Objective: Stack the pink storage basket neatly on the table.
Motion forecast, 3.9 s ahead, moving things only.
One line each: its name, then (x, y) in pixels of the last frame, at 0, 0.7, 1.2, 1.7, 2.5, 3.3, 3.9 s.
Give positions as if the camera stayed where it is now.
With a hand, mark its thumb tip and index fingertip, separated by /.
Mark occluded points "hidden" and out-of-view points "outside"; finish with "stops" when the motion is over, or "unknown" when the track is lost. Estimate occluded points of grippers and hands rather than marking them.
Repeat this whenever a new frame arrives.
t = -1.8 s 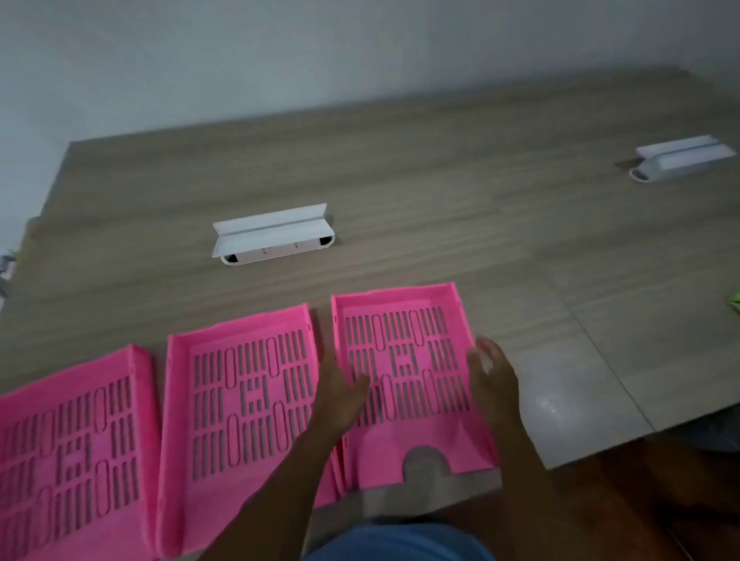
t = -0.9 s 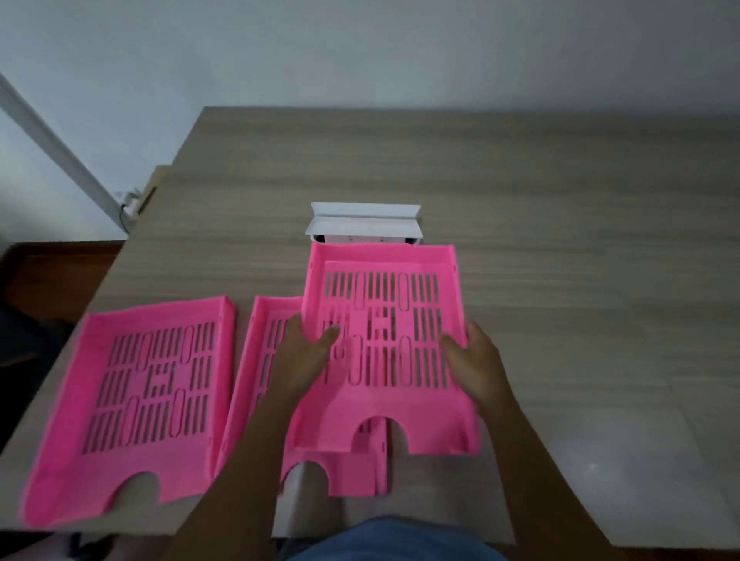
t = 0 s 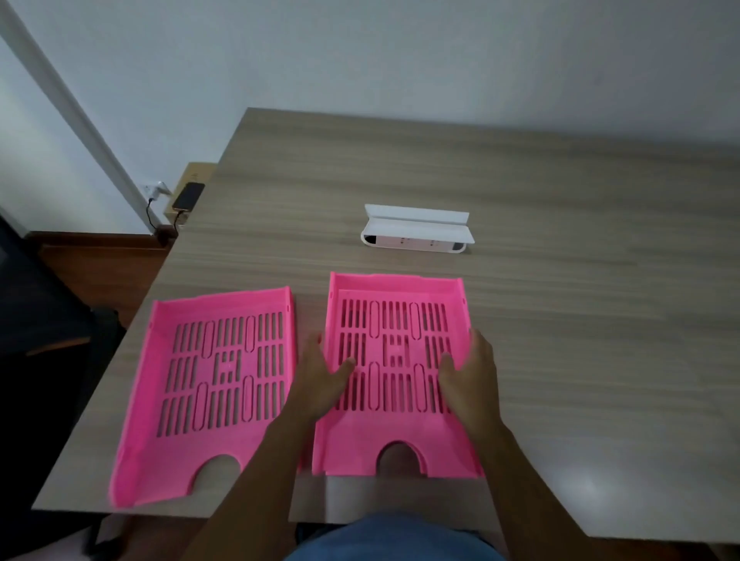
pink slotted storage basket: (220, 386) (228, 383) (233, 328) (395, 334) (434, 353) (433, 354) (417, 356)
left hand: (355, 358)/(326, 331) (163, 409)/(138, 395) (154, 338)/(123, 328) (328, 326)/(304, 320) (388, 360)/(364, 347) (390, 358)/(363, 341) (362, 353)/(342, 349)
right hand: (446, 352)/(459, 330) (260, 389)/(305, 358) (294, 343)/(310, 314) (484, 331)/(470, 306) (519, 331)/(501, 319) (506, 328)/(490, 327) (487, 333)/(477, 332)

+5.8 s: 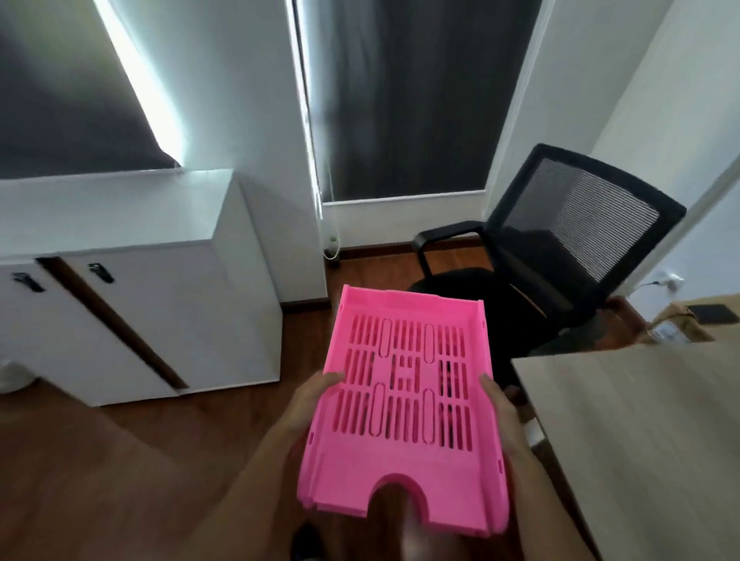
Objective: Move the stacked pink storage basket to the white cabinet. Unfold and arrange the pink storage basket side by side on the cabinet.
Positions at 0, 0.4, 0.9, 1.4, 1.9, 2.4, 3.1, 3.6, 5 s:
pink slotted storage basket: (405, 396) (258, 312) (99, 222) (83, 202) (96, 191) (90, 169) (217, 216) (221, 231) (198, 204)

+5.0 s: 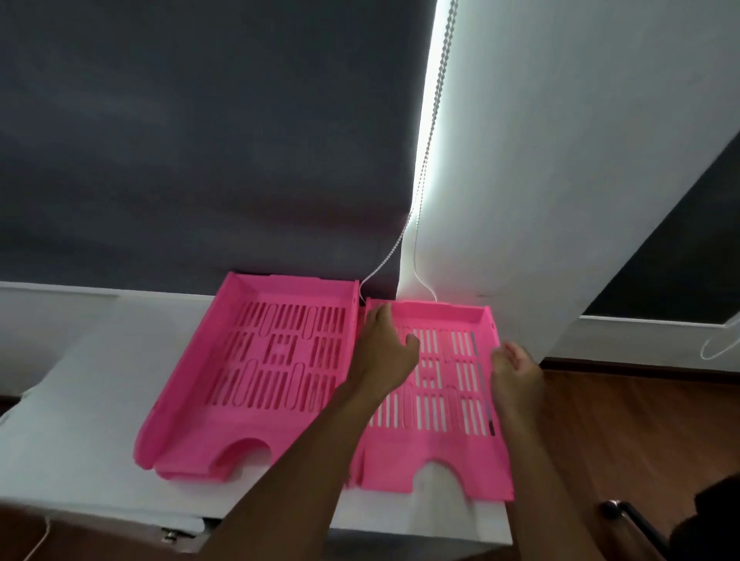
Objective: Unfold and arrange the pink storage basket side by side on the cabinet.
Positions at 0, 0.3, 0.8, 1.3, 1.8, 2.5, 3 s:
pink slotted storage basket: (273, 367) (273, 367) (243, 361) (109, 358) (142, 382) (158, 376) (158, 376)
pink slotted storage basket: hidden hidden (251, 391) (251, 391) (251, 391) (256, 382) (280, 377)
left hand: (411, 332)/(386, 297) (290, 314)/(275, 288) (170, 324)/(187, 328) outside/(16, 324) (38, 349)/(46, 354) (208, 373)/(193, 341) (217, 374)/(212, 331)
right hand: (495, 353)/(501, 344) (369, 335)/(381, 320) (290, 338)/(298, 333) (122, 337)/(180, 323) (137, 353)/(187, 330) (333, 379)/(378, 371) (351, 403)/(362, 392)

